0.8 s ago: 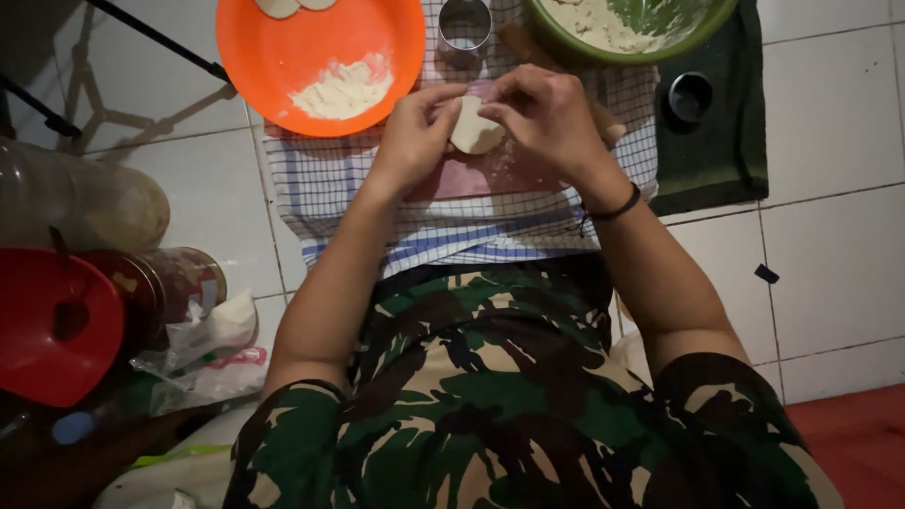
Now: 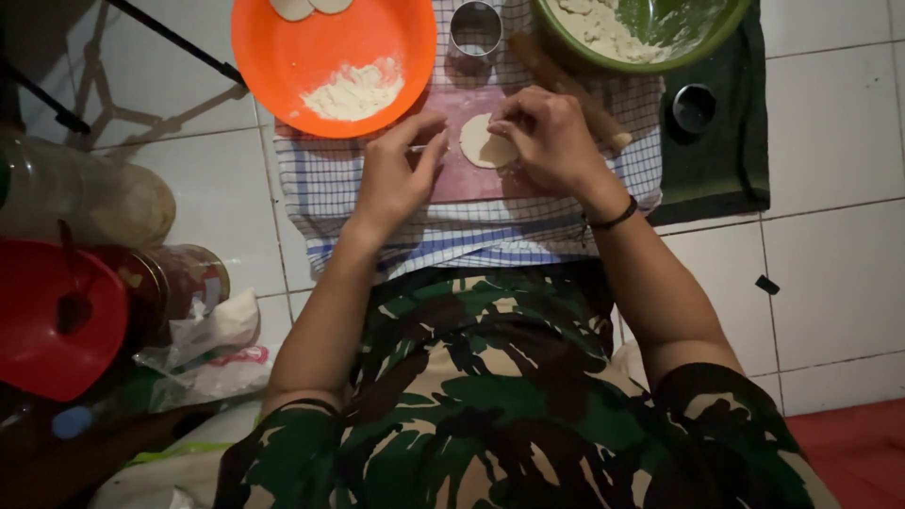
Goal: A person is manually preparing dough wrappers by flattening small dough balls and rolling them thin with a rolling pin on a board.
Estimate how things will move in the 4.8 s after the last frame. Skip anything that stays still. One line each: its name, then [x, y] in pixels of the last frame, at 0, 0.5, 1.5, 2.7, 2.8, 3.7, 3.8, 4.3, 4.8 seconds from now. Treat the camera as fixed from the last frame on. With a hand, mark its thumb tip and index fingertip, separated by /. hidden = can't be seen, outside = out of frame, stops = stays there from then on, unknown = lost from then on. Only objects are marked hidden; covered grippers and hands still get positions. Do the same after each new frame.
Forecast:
wooden rolling pin: [570, 91] [570, 91] [570, 91] [499, 142] [499, 141] [495, 123] [497, 123] [496, 121] [494, 143]
left hand: [443, 142]/[446, 121] [457, 143]/[459, 138] [415, 127]/[422, 135] [474, 155]/[478, 118] [477, 161]/[477, 123] [478, 118]/[470, 87] [480, 121]/[472, 90] [482, 127]/[464, 87] [486, 163]/[467, 116]
right hand: [497, 129]/[500, 122] [487, 112]/[485, 103] [383, 98]/[379, 95] [513, 154]/[509, 125] [516, 154]/[519, 117] [509, 117]/[514, 93] [509, 120]/[515, 92] [516, 117]/[513, 94] [513, 152]/[515, 115]

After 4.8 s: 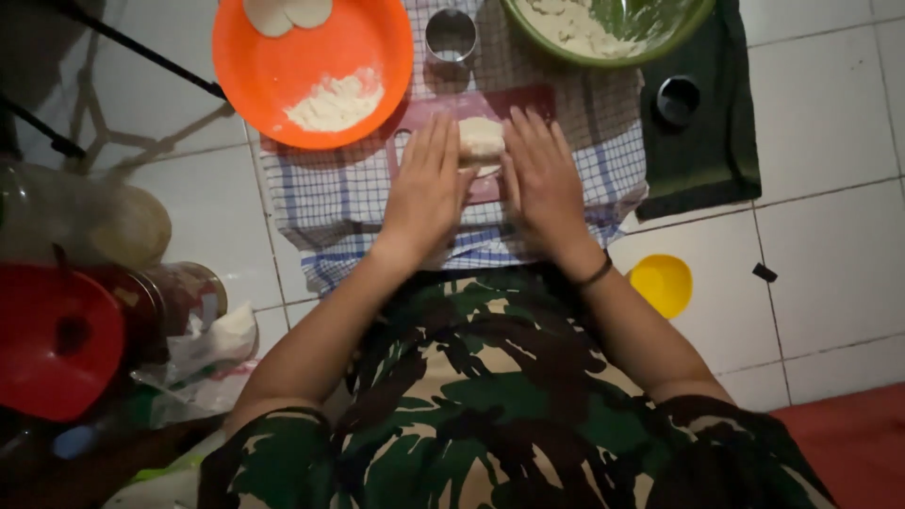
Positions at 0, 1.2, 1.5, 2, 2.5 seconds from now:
wooden rolling pin: [482, 148] [490, 158] [483, 132] [488, 146] [488, 122]
left hand: [476, 169]/[455, 124] [483, 194]/[461, 146] [480, 131]/[456, 84] [482, 164]/[463, 112] [480, 160]/[467, 113]
right hand: [502, 157]/[502, 121] [508, 183]/[513, 140] [489, 124]/[499, 100] [499, 150]/[503, 110] [497, 151]/[497, 106]

